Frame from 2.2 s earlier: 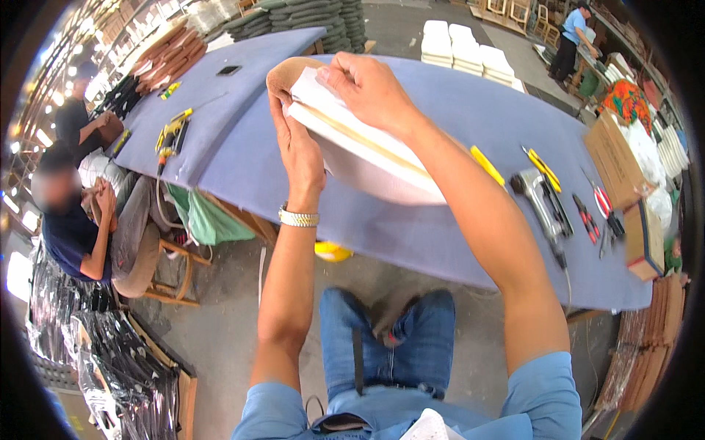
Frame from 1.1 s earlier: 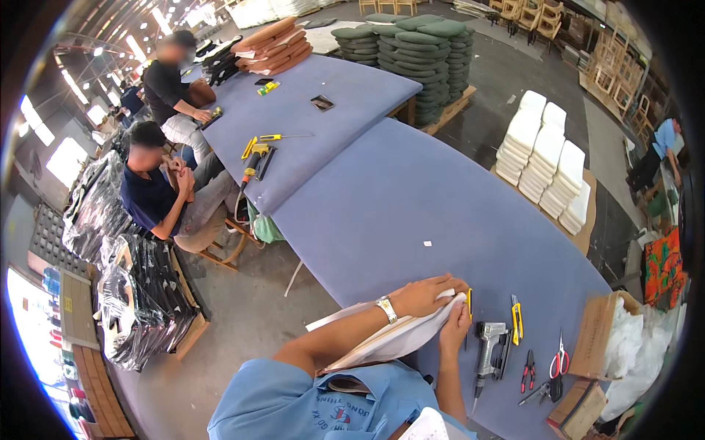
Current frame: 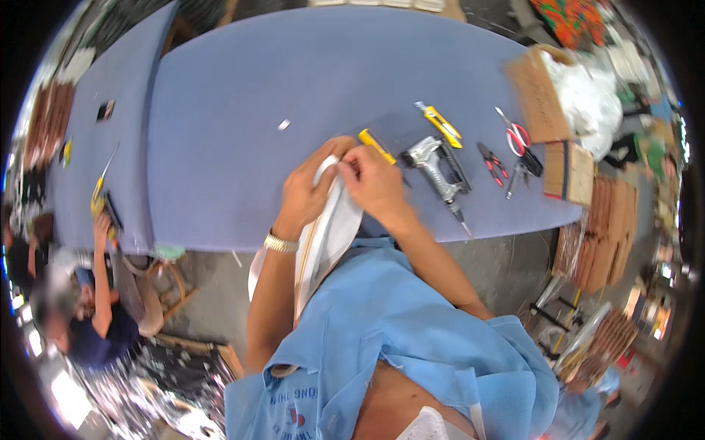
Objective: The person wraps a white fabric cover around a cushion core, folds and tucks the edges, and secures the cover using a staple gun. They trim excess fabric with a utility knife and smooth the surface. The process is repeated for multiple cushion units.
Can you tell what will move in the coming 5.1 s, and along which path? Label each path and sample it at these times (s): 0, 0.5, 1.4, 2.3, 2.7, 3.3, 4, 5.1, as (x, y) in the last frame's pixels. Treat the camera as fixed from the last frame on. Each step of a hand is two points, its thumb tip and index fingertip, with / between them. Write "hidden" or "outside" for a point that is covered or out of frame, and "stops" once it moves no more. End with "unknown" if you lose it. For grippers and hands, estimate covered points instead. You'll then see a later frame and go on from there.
tan cushion with white lining: (322, 229) (315, 227) (302, 233) (300, 217) (299, 227) (304, 232) (339, 227) (333, 237)
left hand: (331, 169)/(328, 147) (332, 172)/(327, 147) (346, 211)/(363, 172) (343, 201)/(364, 174) (343, 208)/(365, 180) (341, 208)/(359, 177) (356, 185)/(364, 155) (367, 170)/(369, 151)
right hand: (340, 166)/(347, 161) (332, 174)/(342, 156) (357, 184)/(368, 186) (365, 182)/(368, 186) (365, 183)/(367, 186) (365, 183)/(360, 182) (366, 159)/(360, 168) (375, 172)/(376, 187)

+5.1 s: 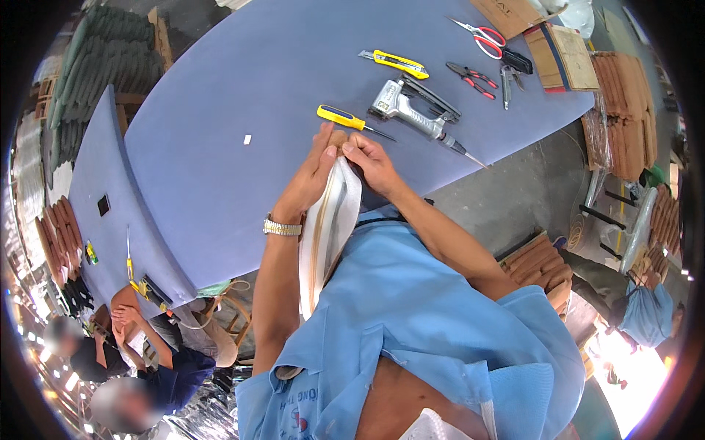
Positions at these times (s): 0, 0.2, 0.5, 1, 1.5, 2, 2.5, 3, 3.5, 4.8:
tan cushion with white lining: (327, 225) (331, 229) (334, 232) (314, 215) (313, 218) (311, 217) (316, 209) (313, 217) (319, 222) (326, 225)
silver pneumatic staple gun: (415, 110) (415, 110) (415, 110) (408, 107) (411, 136) (381, 166) (376, 165) (391, 170) (436, 125) (436, 125)
yellow utility knife: (397, 63) (397, 63) (397, 63) (397, 63) (397, 63) (397, 63) (397, 63) (397, 63) (397, 63) (270, 201)
left hand: (332, 148)/(330, 125) (338, 158)/(327, 130) (346, 172)/(324, 137) (341, 165)/(321, 138) (344, 166)/(326, 140) (341, 169)/(323, 143) (343, 172)/(329, 145) (345, 168)/(324, 145) (355, 166)/(326, 144) (287, 190)/(268, 187)
right hand: (342, 145)/(351, 159) (342, 147)/(354, 159) (343, 148)/(355, 161) (404, 123)/(409, 95) (398, 152)/(399, 127) (382, 183)/(367, 146) (379, 184)/(360, 147) (394, 181)/(378, 140) (388, 136)/(384, 120) (342, 198)/(344, 184)

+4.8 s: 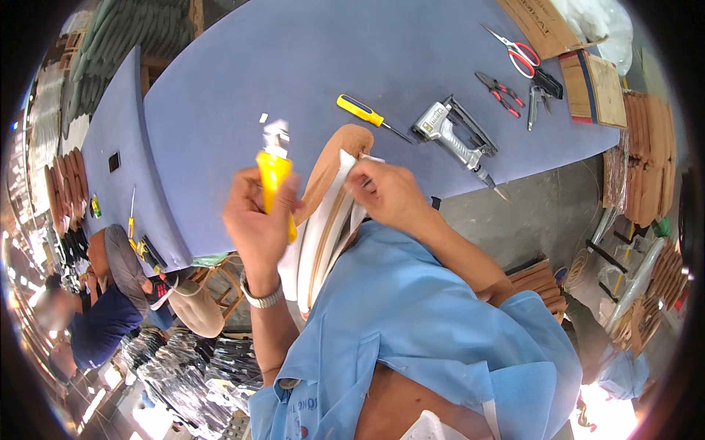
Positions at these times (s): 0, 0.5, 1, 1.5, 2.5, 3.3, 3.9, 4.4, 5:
yellow utility knife: (277, 181) (332, 191) (333, 175) (330, 166) (330, 191) (338, 171) (344, 172) (324, 188) (331, 160)
left hand: (292, 174)/(274, 168) (336, 202)/(323, 176) (331, 191)/(329, 156) (328, 184)/(326, 148) (333, 204)/(327, 172) (336, 187)/(333, 162) (342, 191)/(339, 162) (328, 200)/(319, 169) (340, 170)/(315, 135)
right hand: (347, 190)/(352, 177) (358, 163)/(367, 159) (352, 155)/(355, 159) (350, 155)/(354, 157) (358, 156)/(361, 161) (358, 157)/(361, 159) (363, 153)/(365, 157) (400, 142)/(400, 146) (362, 163)/(367, 173)

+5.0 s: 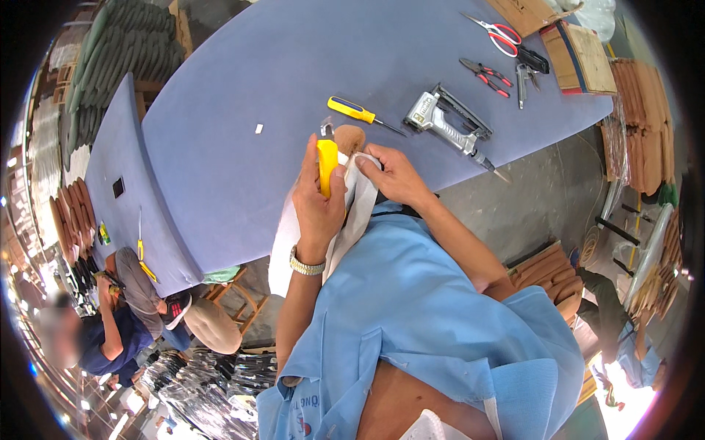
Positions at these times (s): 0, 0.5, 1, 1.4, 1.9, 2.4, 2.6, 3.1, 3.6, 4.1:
tan cushion with white lining: (336, 218) (339, 218) (346, 211) (346, 211) (346, 211) (349, 222) (364, 209) (379, 186) (363, 198) (335, 195)
yellow utility knife: (327, 159) (324, 163) (249, 189) (305, 110) (324, 95) (344, 80) stops
left hand: (337, 168)/(309, 136) (331, 168)/(305, 138) (253, 186)/(218, 166) (310, 122)/(303, 120) (327, 100)/(342, 99) (246, 272)/(248, 267) (325, 289)/(329, 288) (347, 258)/(351, 258) (310, 259)/(315, 249) (315, 266)/(325, 254)
right hand: (359, 159)/(364, 169) (367, 152)/(371, 168) (432, 100)/(433, 110) (448, 90)/(440, 87) (325, 108)/(309, 69) (330, 155)/(303, 134) (368, 137)/(356, 119) (376, 111)/(372, 98) (373, 123)/(372, 111) (311, 119)/(308, 113)

